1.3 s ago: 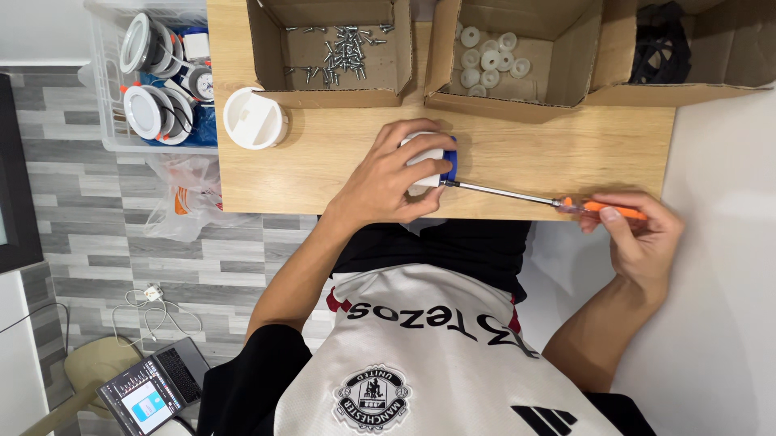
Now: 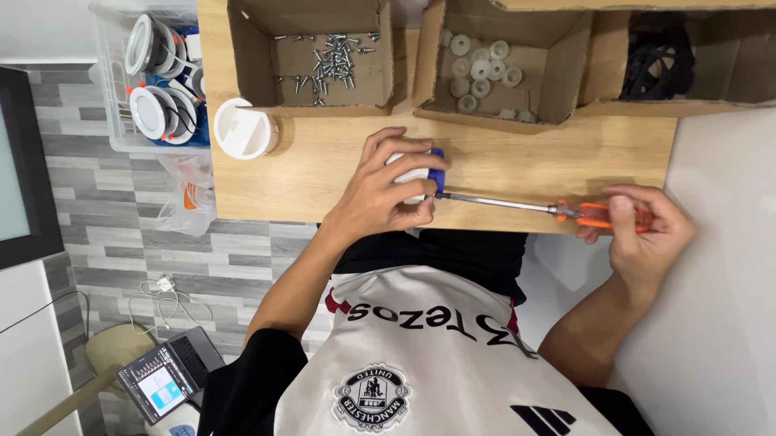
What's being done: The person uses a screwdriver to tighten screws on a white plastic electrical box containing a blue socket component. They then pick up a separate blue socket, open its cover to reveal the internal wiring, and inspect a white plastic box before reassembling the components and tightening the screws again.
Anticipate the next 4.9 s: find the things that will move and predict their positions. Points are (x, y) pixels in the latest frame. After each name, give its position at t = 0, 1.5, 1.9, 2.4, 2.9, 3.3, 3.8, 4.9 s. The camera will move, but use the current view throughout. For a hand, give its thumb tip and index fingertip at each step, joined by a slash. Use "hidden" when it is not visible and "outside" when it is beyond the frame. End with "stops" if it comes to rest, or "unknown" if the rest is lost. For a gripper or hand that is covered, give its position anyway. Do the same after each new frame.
orange-handled screwdriver: (549, 210) (543, 153) (542, 156) stops
white plastic electrical box: (410, 177) (405, 185) (405, 185) (408, 191) (415, 181) (418, 181) (377, 170) (366, 166)
blue socket with hinged cover: (436, 173) (432, 189) (432, 189) (434, 194) (440, 182) (442, 180) (440, 184) (452, 201)
black rubber gasket: hidden hidden hidden hidden hidden hidden (435, 186) (444, 214)
left hand: (433, 192)/(434, 193) (319, 102)/(300, 107) (312, 115)/(304, 118) (411, 201)/(410, 180) (422, 172)/(440, 156) (423, 168)/(440, 152) (367, 157)/(391, 138) (438, 188)/(442, 193)
right hand: (616, 192)/(604, 195) (582, 174)/(606, 167) (571, 185)/(588, 186) (557, 190)/(575, 187) (434, 224)/(449, 158) (427, 207)/(439, 147) (423, 206)/(438, 158) (428, 218)/(465, 179)

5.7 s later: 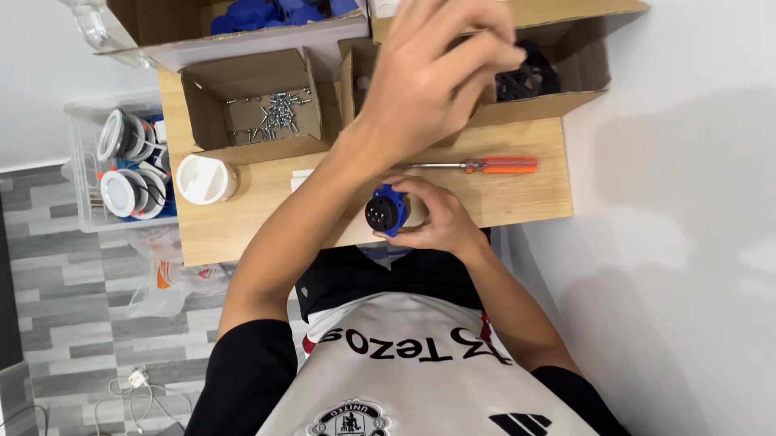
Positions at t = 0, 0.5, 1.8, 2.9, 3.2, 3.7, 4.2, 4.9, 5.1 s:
orange-handled screwdriver: (458, 166) (458, 166) (459, 205) (439, 248) (439, 248) (435, 262) (435, 269) (436, 269) (430, 264)
blue socket with hinged cover: (387, 211) (400, 206) (370, 200) (379, 193) (379, 193) (375, 193) stops
left hand: (499, 41)/(506, 62) (418, 148)/(417, 129) (345, 192)/(373, 176) (371, 172)/(384, 174) (373, 171)/(385, 174) (366, 172)/(378, 177) stops
right hand: (375, 235)/(393, 186) (386, 227)/(414, 179) (461, 214)/(456, 200) (443, 270)/(434, 242) (442, 267)/(432, 238) (446, 285)/(432, 253) (443, 288)/(429, 259) (443, 286)/(430, 258) (431, 281)/(419, 248)

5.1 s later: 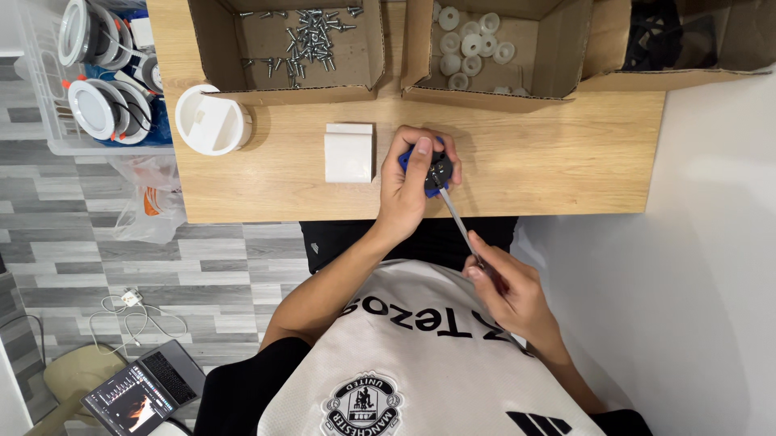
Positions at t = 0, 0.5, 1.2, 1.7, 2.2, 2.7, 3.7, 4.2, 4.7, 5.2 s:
orange-handled screwdriver: (473, 248) (475, 248) (477, 248) (472, 251) (466, 258) (447, 264) (486, 191) (468, 155) (472, 166) (472, 166)
blue socket with hinged cover: (429, 170) (430, 170) (433, 169) (433, 170) (430, 175) (427, 182) (373, 230) hidden hidden outside
left hand: (423, 139)/(439, 147) (422, 142)/(437, 148) (409, 139)/(435, 145) (405, 142)/(441, 149) (401, 145)/(438, 153) (398, 148)/(434, 160) (356, 292)/(377, 123) unknown
right hand: (476, 271)/(469, 233) (487, 269)/(471, 236) (478, 266)/(473, 233) (482, 273)/(468, 242) (476, 271)/(458, 242) (455, 274)/(442, 244) (484, 200)/(477, 183) (465, 164)/(445, 149) (484, 196)/(470, 159) unknown

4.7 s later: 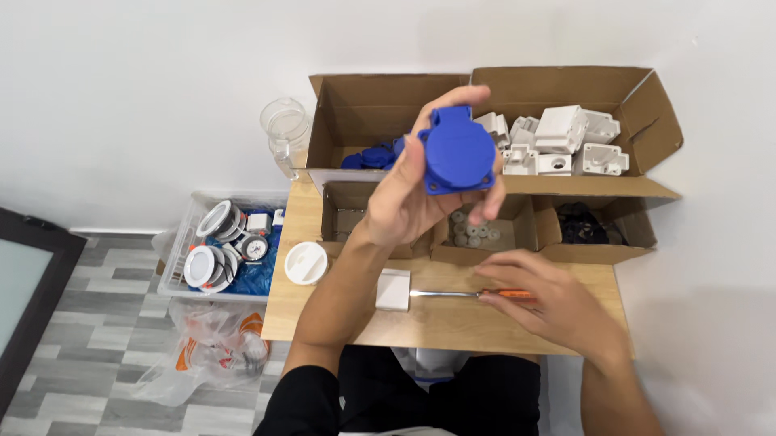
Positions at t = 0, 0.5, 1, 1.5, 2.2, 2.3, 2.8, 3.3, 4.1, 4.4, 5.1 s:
blue socket with hinged cover: (458, 151) (478, 168) (480, 167) (479, 168) (478, 169) (477, 169) (477, 173) (490, 172) (503, 183) (506, 185) (505, 189)
left hand: (415, 140)/(483, 98) (453, 131)/(511, 92) (444, 122)/(513, 138) (447, 125)/(513, 144) (440, 137)/(503, 154) (441, 138)/(503, 155) (441, 134)/(498, 160) (457, 145)/(497, 172) (487, 138)/(537, 179) (491, 140)/(535, 187) (488, 155)/(535, 161)
right hand: (486, 300)/(474, 276) (475, 229)/(540, 145) (469, 193)/(504, 128) (463, 199)/(501, 131) (465, 201)/(500, 137) (465, 203)/(502, 139) (470, 207)/(501, 144) (515, 201)/(516, 145) (578, 110)/(550, 147) (574, 107)/(552, 145) (577, 110)/(557, 154)

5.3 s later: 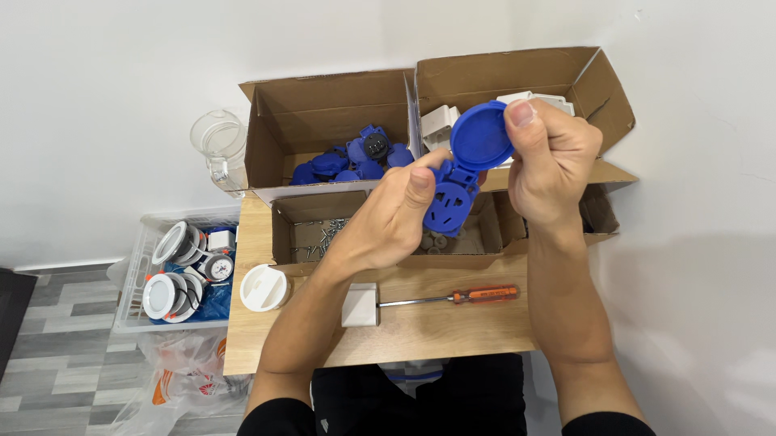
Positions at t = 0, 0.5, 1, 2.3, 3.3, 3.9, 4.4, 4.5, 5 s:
blue socket with hinged cover: (453, 196) (453, 195) (452, 197) (456, 197) (440, 182) (433, 179) (428, 169) (424, 165) (416, 156)
left hand: (425, 163)/(483, 154) (420, 168)/(470, 205) (418, 160)/(476, 205) (415, 163)/(469, 207) (385, 161)/(449, 187) (380, 159)/(447, 161) (408, 170)/(444, 140) (423, 184)/(439, 125) (450, 182)/(430, 110)
right hand: (518, 101)/(504, 153) (508, 103)/(491, 164) (511, 103)/(503, 166) (518, 111)/(494, 155) (479, 195)/(457, 140) (437, 227)/(449, 145) (431, 213)/(450, 146) (434, 204)/(457, 149) (451, 170)/(467, 133)

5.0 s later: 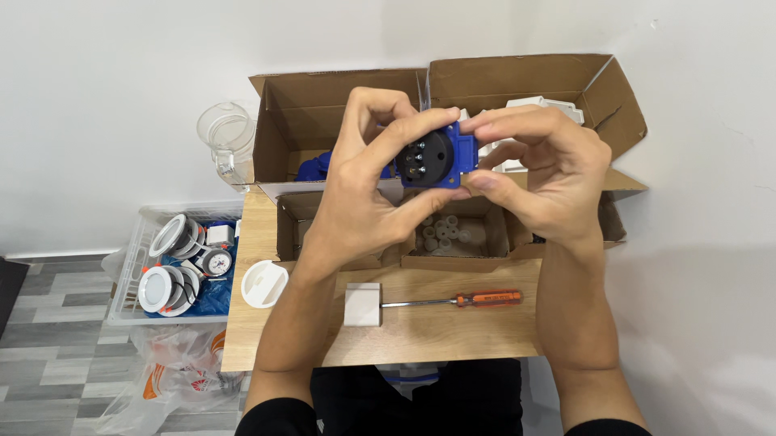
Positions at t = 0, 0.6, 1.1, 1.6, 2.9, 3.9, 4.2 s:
blue socket with hinged cover: (434, 157) (436, 144) (442, 146) (443, 145) (442, 157) (371, 139) (374, 153)
left hand: (469, 185)/(453, 111) (443, 157)/(430, 99) (427, 161)/(433, 98) (437, 162)/(434, 97) (455, 181)/(437, 110) (371, 154)/(369, 112) (379, 123)/(372, 97)
right hand: (469, 172)/(486, 136) (468, 162)/(483, 125) (474, 162)/(492, 127) (475, 163)/(494, 129) (479, 167)/(486, 135) (380, 341)/(339, 305) (382, 323)/(342, 307)

